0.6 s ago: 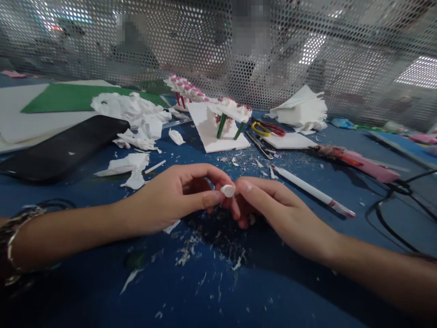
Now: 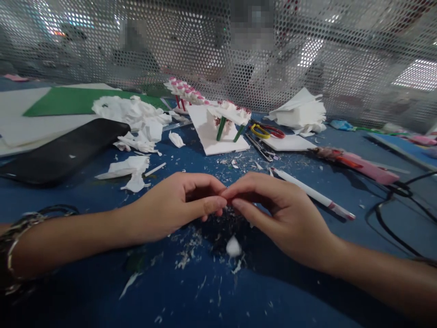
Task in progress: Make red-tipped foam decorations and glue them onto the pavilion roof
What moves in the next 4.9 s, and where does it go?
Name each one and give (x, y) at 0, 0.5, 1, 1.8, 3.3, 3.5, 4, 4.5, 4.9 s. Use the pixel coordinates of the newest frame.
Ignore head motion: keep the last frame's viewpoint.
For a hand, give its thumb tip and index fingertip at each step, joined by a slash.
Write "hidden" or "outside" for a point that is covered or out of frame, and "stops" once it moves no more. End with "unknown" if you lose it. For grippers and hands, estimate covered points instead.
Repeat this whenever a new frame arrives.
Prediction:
small white foam bud: (234, 246) outside (194, 276) (228, 198) (227, 205) (220, 215) (219, 215) (219, 216) (223, 225)
white marker with red cap: (313, 193) (313, 193) (313, 193) (313, 193) (313, 193) (309, 188) (300, 178) (315, 217) (322, 229)
left hand: (226, 200)/(229, 208) (217, 187)/(223, 184) (218, 193)/(224, 200) (227, 201)/(223, 193) (229, 211)/(232, 207) (221, 218)/(225, 218) (216, 218)/(227, 197) (216, 219)/(217, 217) (218, 228)/(229, 222)
right hand: (234, 196)/(221, 198) outside (216, 264)/(210, 274) (225, 203)/(223, 197) (240, 199)/(236, 201) (277, 172)/(269, 173) (297, 178)/(280, 172) (303, 177)/(279, 178) (278, 201)/(272, 184)

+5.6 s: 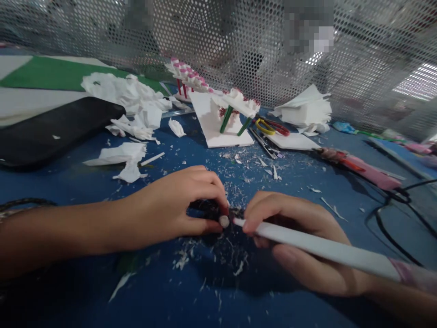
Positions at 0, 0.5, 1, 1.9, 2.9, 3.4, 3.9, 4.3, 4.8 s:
white marker with red cap: (335, 251) (322, 238) (327, 240) (326, 243) (328, 245) (329, 238) (328, 241) (328, 243) (327, 245)
left hand: (222, 224)/(225, 221) (219, 222)/(223, 224) (220, 222)/(224, 225) (220, 221)/(223, 224) (219, 221)/(220, 224) (220, 221)/(221, 226) (221, 221)/(223, 225) (218, 219)/(222, 227) (215, 222)/(217, 229)
right hand: (263, 238)/(252, 235) (252, 227)/(242, 230) (253, 227)/(245, 231) (252, 227)/(245, 230) (257, 228)/(248, 234) (256, 224)/(248, 230) (256, 228)/(246, 233) (254, 230)/(244, 234) (253, 235)/(243, 236)

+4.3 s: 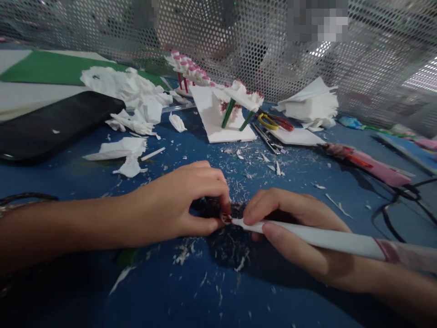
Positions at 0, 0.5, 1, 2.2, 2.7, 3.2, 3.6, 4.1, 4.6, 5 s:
white marker with red cap: (335, 241) (335, 243) (334, 245) (340, 254) (343, 255) (342, 254) (336, 252) (338, 254) (339, 258) (339, 260)
right hand: (256, 226)/(246, 230) (256, 231)/(245, 232) (253, 230)/(243, 231) (263, 230)/(251, 237) (265, 232)/(252, 237) (264, 232)/(252, 238) (263, 235)/(252, 237) (265, 233)/(252, 237) (263, 236)/(250, 240) (266, 234)/(251, 239)

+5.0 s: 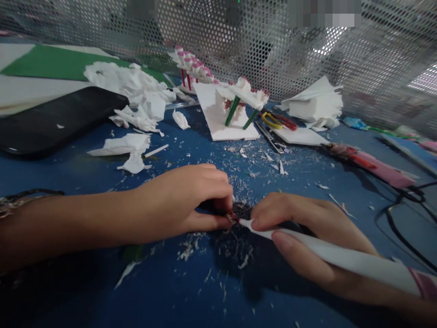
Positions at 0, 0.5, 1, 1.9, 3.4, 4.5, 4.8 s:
white marker with red cap: (348, 259) (344, 263) (346, 260) (347, 260) (343, 263) (345, 254) (344, 250)
left hand: (228, 217)/(222, 220) (229, 218)/(223, 220) (224, 218)/(235, 224) (227, 222)/(228, 224) (227, 221)/(225, 223) (218, 223)/(222, 226) (219, 223)/(220, 226)

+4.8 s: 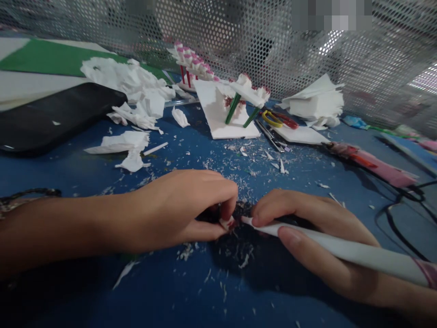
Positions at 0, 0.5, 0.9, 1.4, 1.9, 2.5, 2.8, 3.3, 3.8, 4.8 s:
small white foam bud: (228, 222) (229, 224) (229, 223) (230, 220) (236, 211) (236, 215) (236, 216) (235, 215) (235, 215) (238, 199)
white marker with red cap: (348, 251) (348, 253) (351, 249) (351, 248) (352, 242) (355, 240) (356, 237) (355, 238) (357, 244) (365, 247)
left hand: (219, 223)/(220, 225) (216, 220)/(214, 227) (216, 219)/(216, 227) (223, 219)/(219, 225) (232, 215)/(238, 211) (230, 218)/(234, 218) (230, 218)/(233, 220) (229, 218)/(232, 221) (230, 219)/(232, 220) (237, 204)/(237, 205)
right hand: (274, 230)/(256, 234) (271, 235)/(255, 237) (273, 231)/(255, 233) (274, 229)/(256, 230) (275, 223)/(260, 227) (276, 221)/(258, 226) (281, 217)/(262, 224) (281, 219)/(263, 225) (279, 223)/(261, 225) (283, 222)/(266, 221)

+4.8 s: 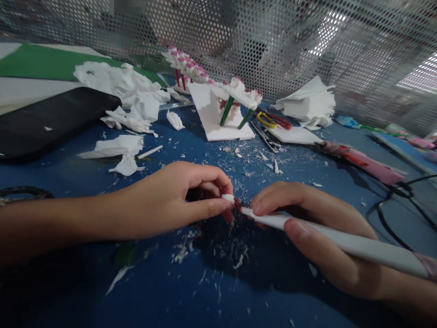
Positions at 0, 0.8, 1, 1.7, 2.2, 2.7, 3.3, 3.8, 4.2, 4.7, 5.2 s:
small white foam bud: (231, 200) (231, 210) (230, 211) (228, 215) (227, 215) (228, 215) (230, 213) stops
white marker with red cap: (347, 243) (355, 245) (352, 251) (354, 255) (349, 256) (356, 250) (354, 245) (352, 256) stops
left hand: (230, 205)/(230, 206) (226, 216)/(233, 211) (225, 215)/(231, 211) (228, 217)/(222, 216) (224, 220)/(218, 218) (224, 218)/(219, 220) (225, 216)/(224, 215) (223, 217)/(232, 216) (223, 216)/(232, 217) (222, 216)/(233, 218) (228, 216)/(231, 216)
right hand: (273, 222)/(256, 221) (278, 225)/(261, 220) (276, 233)/(257, 228) (274, 237)/(257, 229) (274, 240)/(255, 232) (276, 234)/(257, 228) (275, 227)/(258, 222) (274, 239)/(256, 230) (277, 240)/(256, 235) (275, 239)/(254, 234) (274, 237)/(254, 233)

